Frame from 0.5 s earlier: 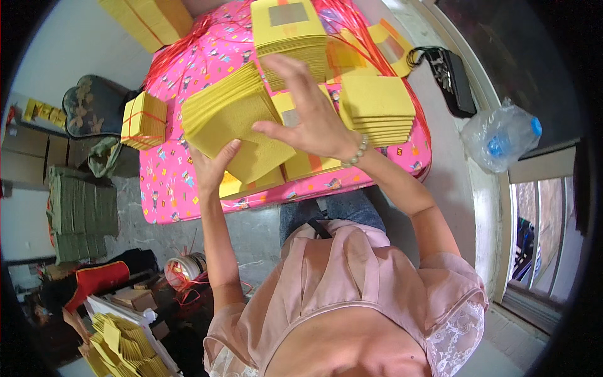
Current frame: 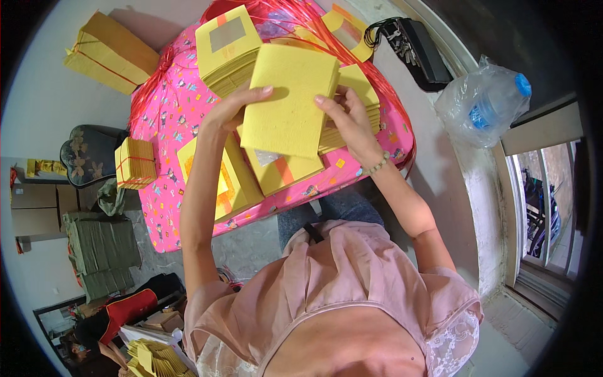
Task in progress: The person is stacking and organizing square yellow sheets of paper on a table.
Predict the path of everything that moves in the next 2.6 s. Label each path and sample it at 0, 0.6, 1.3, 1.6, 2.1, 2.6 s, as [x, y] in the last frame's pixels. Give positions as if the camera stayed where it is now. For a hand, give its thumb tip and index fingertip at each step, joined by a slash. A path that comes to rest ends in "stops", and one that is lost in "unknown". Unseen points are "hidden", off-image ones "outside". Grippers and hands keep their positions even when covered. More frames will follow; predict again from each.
stack of yellow paper sheets: [288, 100] [332, 83] [336, 94] stops
left hand: [275, 87]/[277, 76] [336, 62]/[336, 73] [343, 74]/[339, 84] [344, 75]/[339, 82] [338, 73]/[330, 78] [338, 75]/[327, 79]
right hand: [316, 99]/[327, 89] [360, 114]/[357, 112] [369, 136]/[366, 125] [355, 167]/[356, 150] [340, 169]/[341, 148] [341, 167]/[341, 144]

